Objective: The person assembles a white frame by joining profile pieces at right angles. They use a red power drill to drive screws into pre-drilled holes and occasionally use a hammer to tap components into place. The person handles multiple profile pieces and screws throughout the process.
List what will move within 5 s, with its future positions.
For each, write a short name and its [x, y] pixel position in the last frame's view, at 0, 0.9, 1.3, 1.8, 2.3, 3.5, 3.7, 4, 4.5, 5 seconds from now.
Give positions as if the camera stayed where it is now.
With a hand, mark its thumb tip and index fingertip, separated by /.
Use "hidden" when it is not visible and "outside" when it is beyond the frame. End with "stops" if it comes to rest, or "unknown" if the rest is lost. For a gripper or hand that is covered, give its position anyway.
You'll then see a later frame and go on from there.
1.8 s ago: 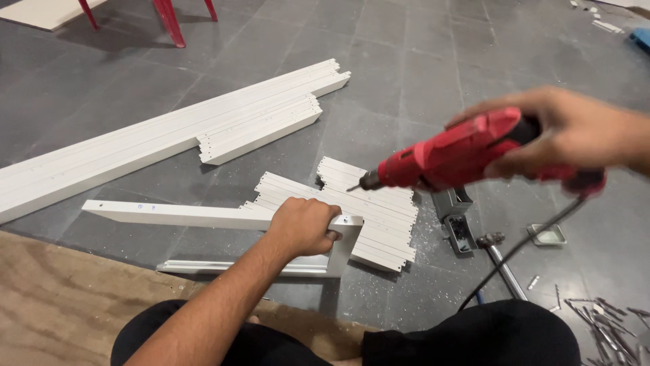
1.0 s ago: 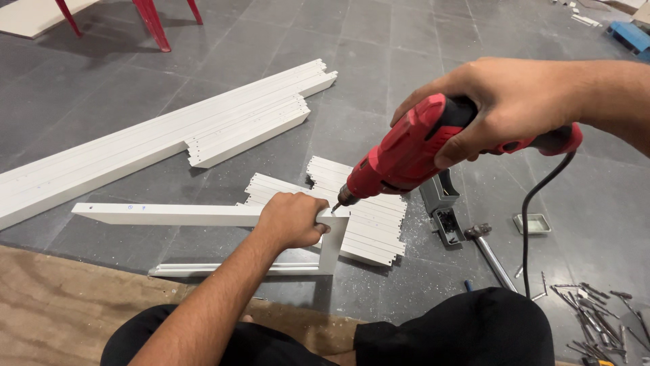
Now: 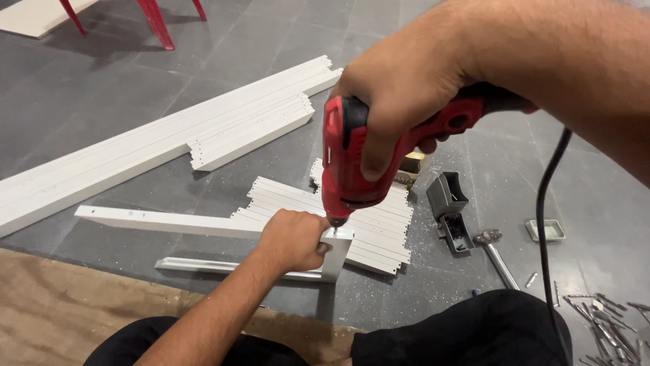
red power drill: [353, 155] [357, 164] [344, 171] [340, 180] [477, 201] [454, 294] stops
white three-sided frame assembly: [218, 226] [218, 226] [222, 224] [219, 223] [220, 223] [191, 251] [195, 233] [194, 151] [221, 215] [202, 245]
short white mitered profile piece: [352, 173] [352, 173] [352, 173] [352, 173] [352, 173] [352, 173] [352, 173] [352, 173] [352, 173] [330, 173]
left hand: [326, 251]/[318, 237] [322, 252]/[320, 238] [322, 252]/[322, 237] [324, 250]/[321, 233] [324, 245]/[320, 224] [223, 240]/[222, 235] [200, 197]/[199, 200] [197, 191]/[208, 168] [192, 225]/[205, 209] [177, 248]/[198, 236]
right hand: [383, 180]/[380, 136] [376, 182]/[377, 136] [370, 181]/[369, 131] [367, 190]/[364, 142] [494, 212]/[456, 171] [463, 267]/[473, 262] [411, 255]/[418, 243] [385, 257]/[390, 245] [358, 195]/[360, 186] [320, 176]/[323, 166]

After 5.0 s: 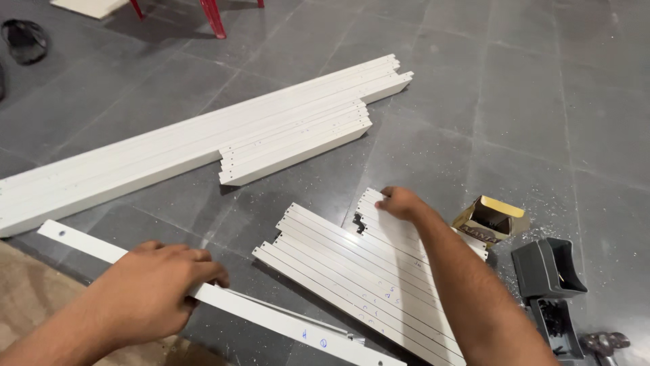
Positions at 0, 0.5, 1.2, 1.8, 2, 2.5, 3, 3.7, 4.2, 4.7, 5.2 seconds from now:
white three-sided frame assembly: [218, 298] [225, 285] [210, 299] [212, 304] [211, 298] [212, 306] [211, 313] [211, 308] [158, 333] outside outside
short white mitered profile piece: [391, 200] [443, 171] outside outside outside outside outside outside outside [58, 173] outside
left hand: [184, 301]/[216, 283] [334, 353]/[348, 309] outside/[371, 329] outside/[373, 327] [378, 365]/[373, 320] outside/[376, 327] outside/[377, 321] outside/[374, 327] [341, 362]/[324, 323] outside outside
right hand: [379, 203]/[383, 190] [438, 166]/[447, 153] outside/[460, 330] [397, 363]/[411, 327] [393, 359]/[408, 317] [395, 363]/[399, 323] [390, 365]/[399, 327] outside/[397, 327] outside/[408, 326] outside/[363, 325] outside/[95, 325]

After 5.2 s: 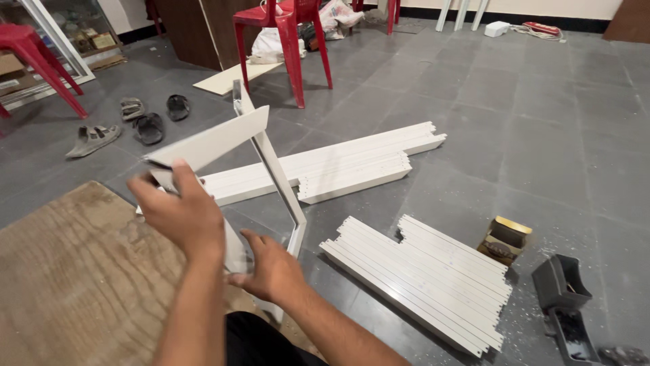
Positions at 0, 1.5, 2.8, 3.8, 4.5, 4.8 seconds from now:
white three-sided frame assembly: [234, 249] [408, 281] [407, 292] [407, 291] [401, 288] [401, 288]
short white mitered profile piece: [208, 140] [330, 181] [323, 199] [321, 211] [390, 222] [361, 225]
left hand: [179, 163]/[167, 170] [416, 237]/[425, 193] [393, 218]/[407, 200] [412, 194]/[398, 210] [389, 214]/[383, 207] [397, 203]/[398, 198]
right hand: [233, 282]/[249, 234] [403, 262]/[405, 236] [401, 253]/[412, 219] [399, 229]/[406, 223] [394, 231]/[400, 225] [391, 233]/[398, 229]

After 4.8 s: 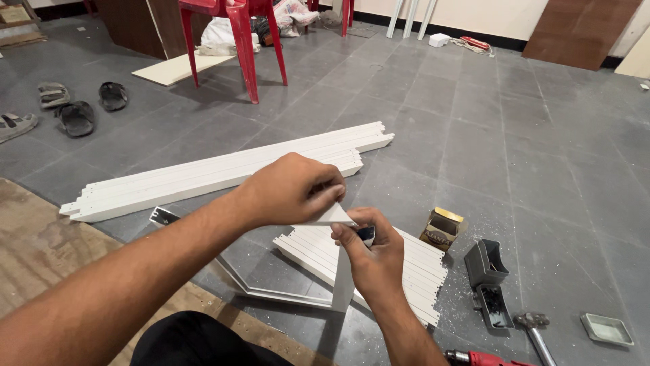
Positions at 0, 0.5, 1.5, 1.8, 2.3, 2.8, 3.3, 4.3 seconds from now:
white three-sided frame assembly: [343, 278] [342, 280] [346, 279] [349, 276] [346, 270] [347, 264] stops
short white mitered profile piece: [305, 220] [280, 227] [291, 227] [285, 202] [259, 183] [264, 193] [262, 175] [264, 178]
left hand: [338, 197]/[339, 193] [330, 213]/[334, 212] [337, 192]/[334, 191] [332, 202]/[322, 187] [345, 209]/[346, 182] [353, 199]/[348, 172] [356, 194]/[351, 168] [354, 202]/[345, 179]
right hand: [334, 226]/[340, 223] [330, 233]/[335, 230] [334, 231]/[340, 227] [339, 219]/[345, 216] [344, 211]/[352, 198] [340, 206]/[345, 193] [339, 218]/[342, 204] [342, 214]/[345, 199]

